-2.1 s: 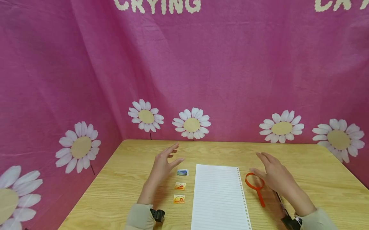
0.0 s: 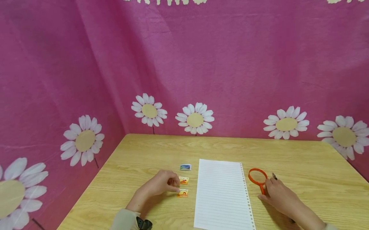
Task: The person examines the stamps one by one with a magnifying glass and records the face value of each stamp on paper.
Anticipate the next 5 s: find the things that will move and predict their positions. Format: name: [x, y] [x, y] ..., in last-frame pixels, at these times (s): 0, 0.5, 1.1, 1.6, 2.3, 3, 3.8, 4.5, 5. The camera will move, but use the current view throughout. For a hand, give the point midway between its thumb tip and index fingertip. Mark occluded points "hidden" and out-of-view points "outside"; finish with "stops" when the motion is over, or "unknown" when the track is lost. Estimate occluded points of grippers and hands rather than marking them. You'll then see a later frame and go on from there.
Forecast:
orange magnifying glass: [260, 182] [260, 182] [261, 181] [262, 181] [260, 181] [256, 182] [246, 185] [235, 187] [229, 188]
right hand: [261, 190] [261, 190] [265, 188] [269, 187] [270, 188] [265, 189] [256, 190] [247, 190] [241, 190]

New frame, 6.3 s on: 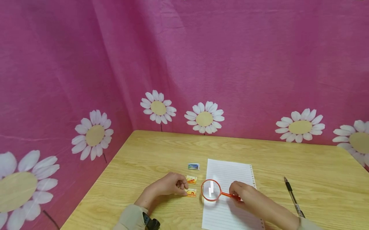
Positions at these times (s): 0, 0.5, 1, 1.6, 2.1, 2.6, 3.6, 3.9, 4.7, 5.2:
orange magnifying glass: [219, 192] [212, 194] [207, 194] [205, 194] [205, 194] [205, 194] [214, 195] [219, 196] [230, 196] [239, 196]
right hand: [232, 193] [226, 193] [220, 194] [218, 194] [218, 194] [219, 194] [228, 195] [232, 195] [243, 196] [251, 197]

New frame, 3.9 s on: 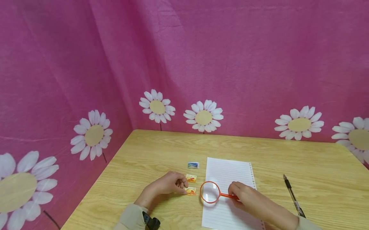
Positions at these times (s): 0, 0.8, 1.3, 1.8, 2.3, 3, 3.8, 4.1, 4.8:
orange magnifying glass: [218, 194] [229, 194] [238, 194] [246, 195] [255, 195] [271, 193] [274, 187] stops
right hand: [231, 194] [242, 194] [250, 195] [257, 196] [267, 199] [281, 200] [283, 195] [283, 191] [280, 194]

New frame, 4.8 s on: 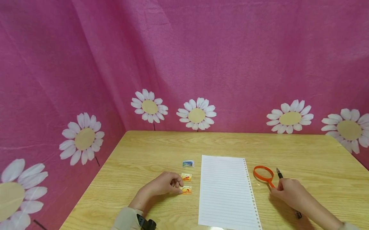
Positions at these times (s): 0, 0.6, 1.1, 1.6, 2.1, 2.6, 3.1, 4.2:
black and clear pen: [288, 192] [288, 192] [288, 192] [288, 192] [288, 192] [288, 192] [288, 192] [297, 193]
left hand: [185, 187] [185, 186] [188, 183] [195, 191] [199, 201] [202, 209] [205, 211] [205, 211]
right hand: [273, 188] [268, 193] [267, 191] [270, 182] [276, 174] [277, 172] [278, 173] [281, 172]

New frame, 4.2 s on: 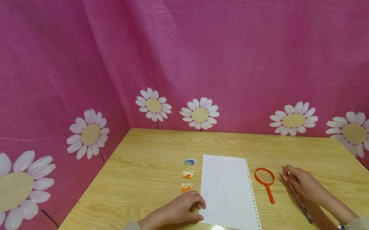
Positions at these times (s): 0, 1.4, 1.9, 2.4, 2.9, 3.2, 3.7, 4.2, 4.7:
black and clear pen: [298, 194] [296, 169] [305, 177] [292, 182] [273, 181] [264, 179] [247, 174] [235, 172] [232, 170]
right hand: [283, 173] [278, 172] [275, 172] [264, 180] [249, 180] [242, 179] [229, 176] [220, 175] [215, 174]

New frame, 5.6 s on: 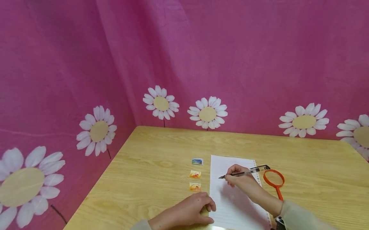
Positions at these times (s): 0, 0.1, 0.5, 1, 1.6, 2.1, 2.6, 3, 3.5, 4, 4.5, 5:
black and clear pen: [245, 172] [244, 172] [241, 169] [240, 170] [239, 170] [238, 170] [237, 170] [239, 169] stops

